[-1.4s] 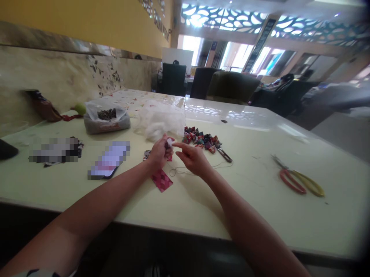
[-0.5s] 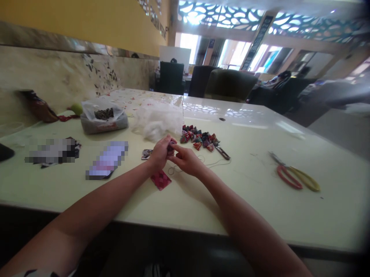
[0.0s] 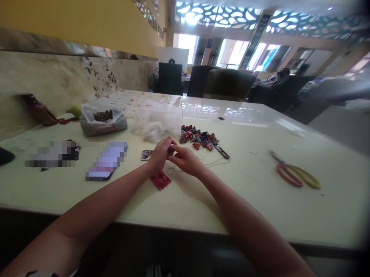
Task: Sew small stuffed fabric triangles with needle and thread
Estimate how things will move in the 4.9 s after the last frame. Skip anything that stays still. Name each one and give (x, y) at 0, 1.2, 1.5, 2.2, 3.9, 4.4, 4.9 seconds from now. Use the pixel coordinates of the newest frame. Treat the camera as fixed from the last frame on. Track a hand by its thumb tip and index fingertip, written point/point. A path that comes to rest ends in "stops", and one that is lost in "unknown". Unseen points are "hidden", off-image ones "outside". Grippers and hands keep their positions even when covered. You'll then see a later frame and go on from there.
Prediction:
small purple patterned fabric pouch: (172, 147) (171, 146) (168, 147) (171, 148) (189, 138) (188, 138) (185, 142)
needle with dark thread: (177, 169) (177, 169) (177, 169) (177, 169) (190, 171) stops
right hand: (168, 158)/(167, 157) (169, 157)/(167, 157) (174, 151)/(167, 144) (172, 155)/(169, 156) (192, 138)/(191, 140) (191, 138)/(190, 139) (187, 141)/(186, 142)

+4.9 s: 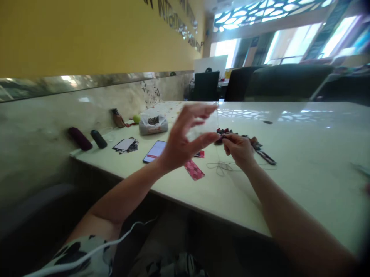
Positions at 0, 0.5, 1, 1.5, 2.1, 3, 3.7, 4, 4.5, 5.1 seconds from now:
small purple patterned fabric pouch: (220, 140) (207, 145) (206, 144) (204, 144) (201, 146) (198, 145) (199, 150) (197, 145) (194, 142) (196, 144)
needle with dark thread: (222, 166) (217, 165) (218, 163) (221, 160) (218, 162) (217, 161) (241, 158) (217, 160) (215, 155) (216, 156)
right hand: (221, 139)/(221, 141) (211, 146)/(206, 146) (209, 143)/(209, 141) (213, 140)/(210, 141) (206, 147)/(200, 147) (207, 146)/(202, 146) (203, 153)/(197, 156) (208, 144)/(204, 143) (210, 141)/(211, 147) (207, 142)/(208, 144)

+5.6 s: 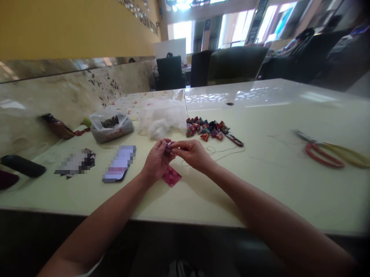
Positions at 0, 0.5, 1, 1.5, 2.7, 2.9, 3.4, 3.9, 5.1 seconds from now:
small purple patterned fabric pouch: (169, 147) (177, 151) (179, 161) (183, 164) (185, 164) (185, 165) (186, 164) (184, 165) (182, 165)
needle with dark thread: (187, 163) (221, 150) stops
left hand: (167, 140)/(169, 141) (181, 156)/(181, 147) (184, 165)/(180, 163) (185, 165)/(183, 167) (185, 166)/(180, 170) (185, 163)/(182, 167) (185, 166)/(186, 167) (184, 162)/(186, 163) (184, 160)/(182, 166)
right hand: (172, 151)/(167, 151) (183, 151)/(179, 155) (190, 159)/(187, 166) (190, 162)/(185, 164) (190, 164)/(188, 168) (190, 165)/(188, 169) (192, 164)/(187, 165) (190, 162)/(187, 165) (188, 162)/(183, 164)

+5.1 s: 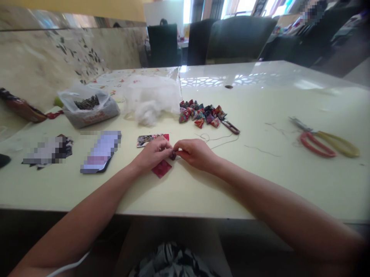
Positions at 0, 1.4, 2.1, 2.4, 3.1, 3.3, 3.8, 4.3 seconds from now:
right hand: (179, 151)/(174, 153) (182, 151)/(177, 153) (182, 142)/(182, 146) (181, 147)/(181, 150) (182, 150)/(181, 152) (182, 150)/(179, 152) (180, 151)/(177, 153) (185, 148)/(182, 150)

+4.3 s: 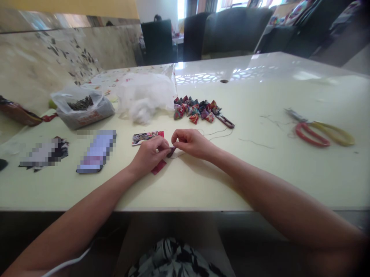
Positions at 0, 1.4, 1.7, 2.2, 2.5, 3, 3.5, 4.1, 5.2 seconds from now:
right hand: (179, 144)/(175, 146) (176, 146)/(173, 151) (176, 148)/(172, 151) (176, 150)/(172, 155) (177, 149)/(173, 153) (177, 152)/(173, 156) (176, 149)/(174, 153) (173, 145)/(173, 147) (171, 145)/(172, 148)

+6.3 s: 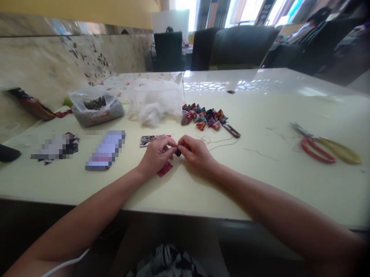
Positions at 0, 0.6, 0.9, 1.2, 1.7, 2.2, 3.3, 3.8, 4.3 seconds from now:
small purple patterned fabric pouch: (177, 151) (177, 149) (177, 150) (177, 149) (174, 144) (174, 144) (176, 146) stops
left hand: (177, 148)/(176, 149) (174, 145)/(173, 147) (175, 147)/(174, 148) (181, 147)/(176, 144) (176, 142)/(173, 141) (176, 142)/(174, 139) (178, 145)/(175, 141) (180, 147)/(176, 143) (180, 151)/(177, 146)
right hand: (180, 147)/(180, 150) (181, 145)/(182, 145) (178, 148)/(183, 148) (178, 145)/(183, 146) (182, 139)/(182, 141) (183, 140)/(178, 140) (181, 145)/(178, 146) (181, 141)/(186, 145) (179, 147)/(183, 147)

